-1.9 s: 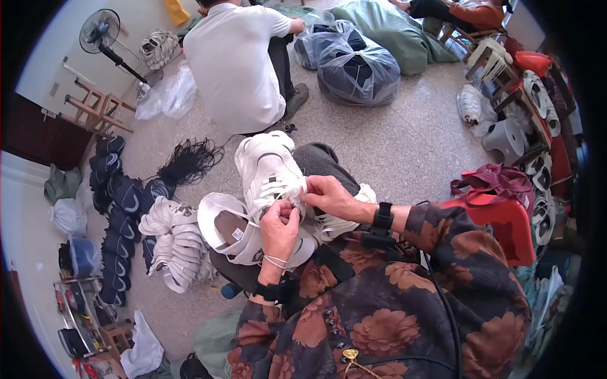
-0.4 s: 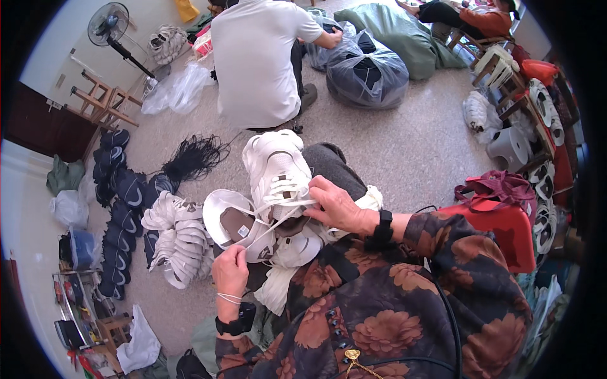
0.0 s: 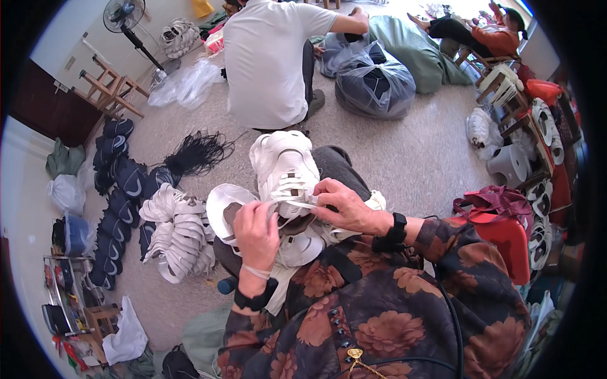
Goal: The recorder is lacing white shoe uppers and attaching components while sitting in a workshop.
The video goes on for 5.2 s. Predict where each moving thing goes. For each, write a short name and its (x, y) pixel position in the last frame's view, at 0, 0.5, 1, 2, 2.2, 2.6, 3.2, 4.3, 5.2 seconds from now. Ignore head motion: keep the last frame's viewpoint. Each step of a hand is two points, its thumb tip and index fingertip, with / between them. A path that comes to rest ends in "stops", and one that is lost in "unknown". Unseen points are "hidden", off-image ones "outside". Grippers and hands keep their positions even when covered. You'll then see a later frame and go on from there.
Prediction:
white shoe upper: (291, 189) (288, 187) (287, 187) (270, 198) (275, 195) (275, 194) (288, 191) (281, 187) (290, 186)
white shoelace: (287, 197) (290, 192) (288, 192) (287, 189) (290, 187) (289, 187) (261, 184) (289, 198) (293, 196)
left hand: (274, 215)/(269, 207) (282, 203)/(280, 196) (282, 204)/(284, 197) (270, 205)/(270, 207) (272, 198)/(272, 200) (270, 205)/(268, 203) (277, 212)/(273, 209) (273, 207)/(270, 206) (273, 201)/(271, 200)
right hand: (316, 214)/(323, 206) (309, 201)/(303, 193) (304, 205)/(299, 195) (306, 159)/(300, 164) (306, 162)/(302, 166) (306, 161)/(301, 163) (260, 176)/(261, 173) (328, 222)/(333, 217) (325, 206)/(322, 189)

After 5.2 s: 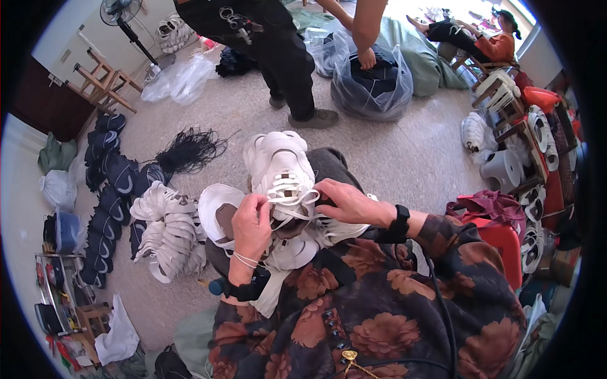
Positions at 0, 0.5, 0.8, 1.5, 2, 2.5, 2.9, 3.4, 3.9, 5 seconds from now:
white shoe upper: (287, 191) (290, 190) (290, 191) (290, 190) (283, 194) (236, 203) (224, 210) (213, 203) (213, 203) (230, 219)
white shoelace: (288, 199) (286, 204) (289, 203) (283, 201) (273, 204) (239, 230) (243, 241) hidden hidden hidden
white shoe upper: hidden hidden hidden hidden hidden (282, 163) (271, 176) (281, 184) (266, 186) (282, 195)
left hand: (268, 204)/(265, 203) (272, 208)/(266, 191) (271, 214)/(265, 204) (270, 205)/(259, 197) (259, 210)/(252, 207) (277, 244)/(265, 234) (286, 249)/(283, 236) (266, 178)/(263, 168) (207, 151)/(204, 157) (251, 212)/(249, 216)
right hand: (320, 209)/(318, 193) (321, 221)/(321, 212) (320, 229)/(317, 225) (319, 232)/(315, 230) (313, 199)/(312, 182) (219, 186)/(227, 198) (263, 198)/(262, 187) (304, 192)/(300, 169) (296, 213)/(278, 193) (314, 205)/(302, 184)

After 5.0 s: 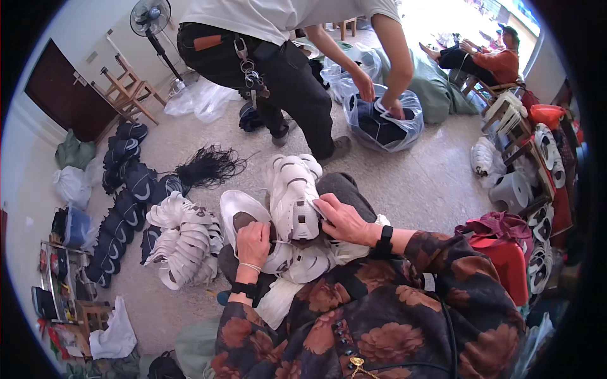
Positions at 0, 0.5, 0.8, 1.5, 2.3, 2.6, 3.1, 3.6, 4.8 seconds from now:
white shoelace: hidden hidden hidden hidden (327, 212) (361, 212) (359, 187) (334, 246) (318, 196)
left hand: (268, 225)/(265, 229) (259, 166)/(256, 165) (280, 210)/(266, 189) (287, 229)/(274, 205) (273, 215)/(276, 220) (288, 258)/(289, 265) (243, 228)/(249, 237) (304, 234)/(297, 230) (313, 220)/(304, 207)
right hand: (327, 221)/(316, 201) (321, 232)/(303, 215) (322, 216)/(315, 194) (339, 243)/(342, 240) (379, 212)/(382, 223) (432, 150)/(436, 170) (460, 138)/(455, 140) (378, 188)/(375, 191) (323, 195)/(321, 198)

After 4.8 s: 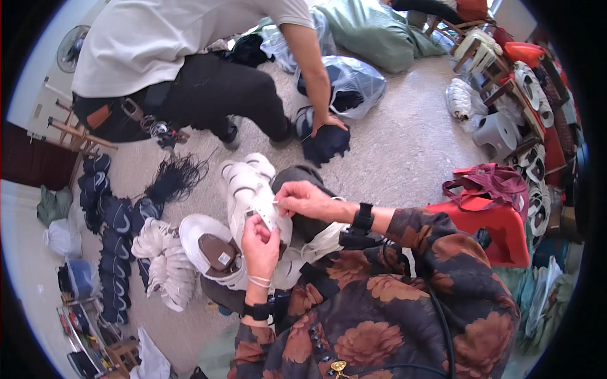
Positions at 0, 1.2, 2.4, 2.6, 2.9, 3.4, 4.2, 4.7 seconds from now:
white shoelace: (275, 204) (262, 207) (228, 225) (275, 208) (263, 222) (284, 222) (294, 212) (280, 228)
left hand: (278, 228)/(265, 216) (271, 226)/(266, 216) (230, 248)/(241, 242) (288, 249)/(297, 244) (258, 228)/(271, 225) (278, 250)/(290, 247) (273, 247)/(278, 247) (275, 238)/(275, 237)
right hand: (280, 202)/(280, 205) (263, 209)/(271, 203) (276, 227)/(273, 222) (282, 188)/(269, 187) (286, 240)/(284, 239) (305, 165)/(304, 184) (330, 195)/(331, 194) (295, 229)/(293, 227)

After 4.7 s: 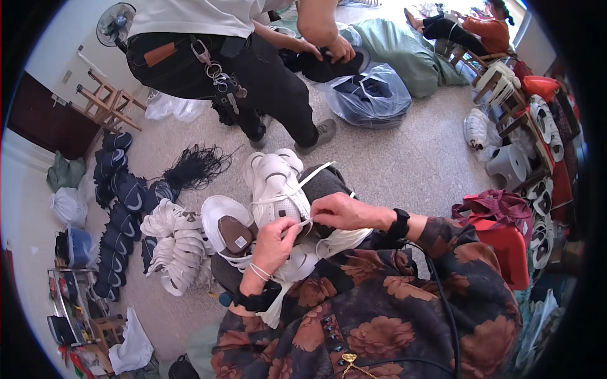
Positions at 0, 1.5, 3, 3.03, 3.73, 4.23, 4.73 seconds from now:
white shoelace: (303, 218) (289, 198) (290, 198) (290, 198) (284, 198) (281, 196) (264, 191)
left hand: (298, 227)/(297, 226) (270, 207)/(266, 194) (284, 206)/(286, 192) (284, 206)/(286, 192) (282, 204)/(284, 192) (275, 195)/(281, 186) (255, 195)/(260, 188)
right hand: (318, 220)/(316, 219) (292, 197)/(295, 196) (296, 200)/(298, 200) (296, 200)/(298, 200) (289, 201)/(291, 200) (289, 200)/(290, 198) (278, 205)/(277, 199)

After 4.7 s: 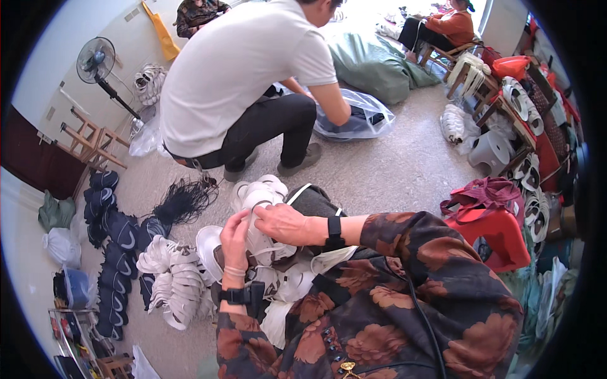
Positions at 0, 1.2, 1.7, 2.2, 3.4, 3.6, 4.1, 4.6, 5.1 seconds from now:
white shoe upper: (267, 235) (270, 231) (273, 231) (277, 231) stops
white shoelace: (253, 216) (259, 212) (286, 203) (282, 211) (290, 207) (290, 206) (291, 204) (287, 204) (272, 221)
left hand: (245, 221)/(249, 214) (244, 239)/(251, 235) (244, 243)/(247, 241) (258, 226)/(259, 226) (266, 235)/(258, 219) (263, 234)/(259, 225) (257, 231)/(257, 227) (259, 230)/(258, 225) (263, 232)/(259, 232)
right hand: (268, 228)/(267, 222) (256, 175)/(254, 175) (322, 156)/(316, 163) (320, 194)/(318, 191) (284, 235)/(283, 230) (286, 237)/(281, 231) (269, 232)/(273, 228) (271, 230)/(276, 226) (290, 262)/(293, 259)

